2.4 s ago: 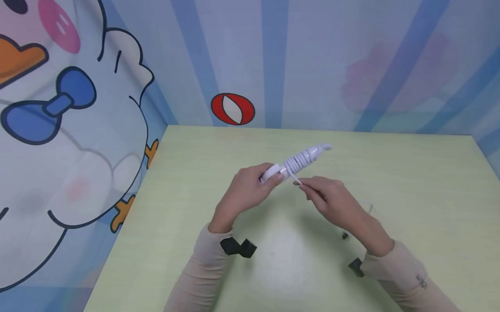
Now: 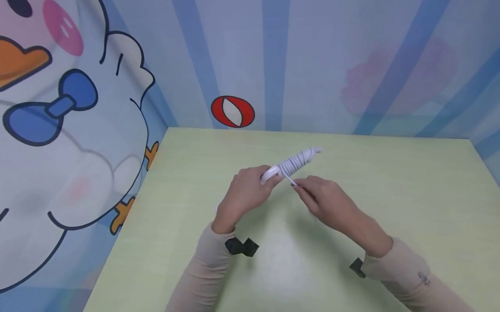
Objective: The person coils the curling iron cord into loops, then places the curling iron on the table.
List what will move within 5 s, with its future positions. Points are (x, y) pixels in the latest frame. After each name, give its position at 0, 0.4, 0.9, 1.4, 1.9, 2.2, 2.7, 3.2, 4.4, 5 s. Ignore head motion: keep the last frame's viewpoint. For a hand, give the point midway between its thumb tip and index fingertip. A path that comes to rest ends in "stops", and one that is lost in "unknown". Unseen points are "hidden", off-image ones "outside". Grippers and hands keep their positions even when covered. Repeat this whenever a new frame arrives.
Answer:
white curling iron with cord: (275, 174) (277, 175) (284, 202) (292, 236) (277, 207) (277, 187) (277, 181) (284, 198) (292, 222) (292, 223)
left hand: (276, 176) (275, 176) (280, 202) (290, 235) (283, 208) (278, 191) (278, 183) (284, 199) (290, 222) (287, 222)
right hand: (290, 186) (292, 189) (296, 197) (294, 193) (300, 185) (292, 186) (290, 199) (297, 203) (302, 208) (301, 211)

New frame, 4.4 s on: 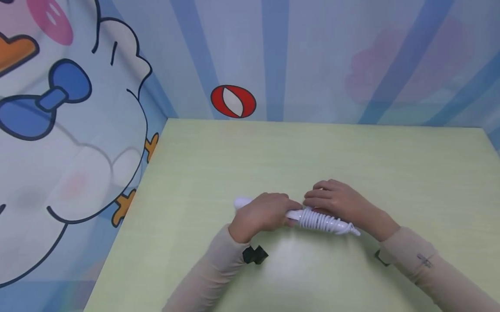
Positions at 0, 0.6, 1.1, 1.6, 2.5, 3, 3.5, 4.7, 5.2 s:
left hand: (291, 217) (289, 216) (289, 214) (290, 212) (292, 207) (293, 205) (293, 206) (292, 210) (293, 211)

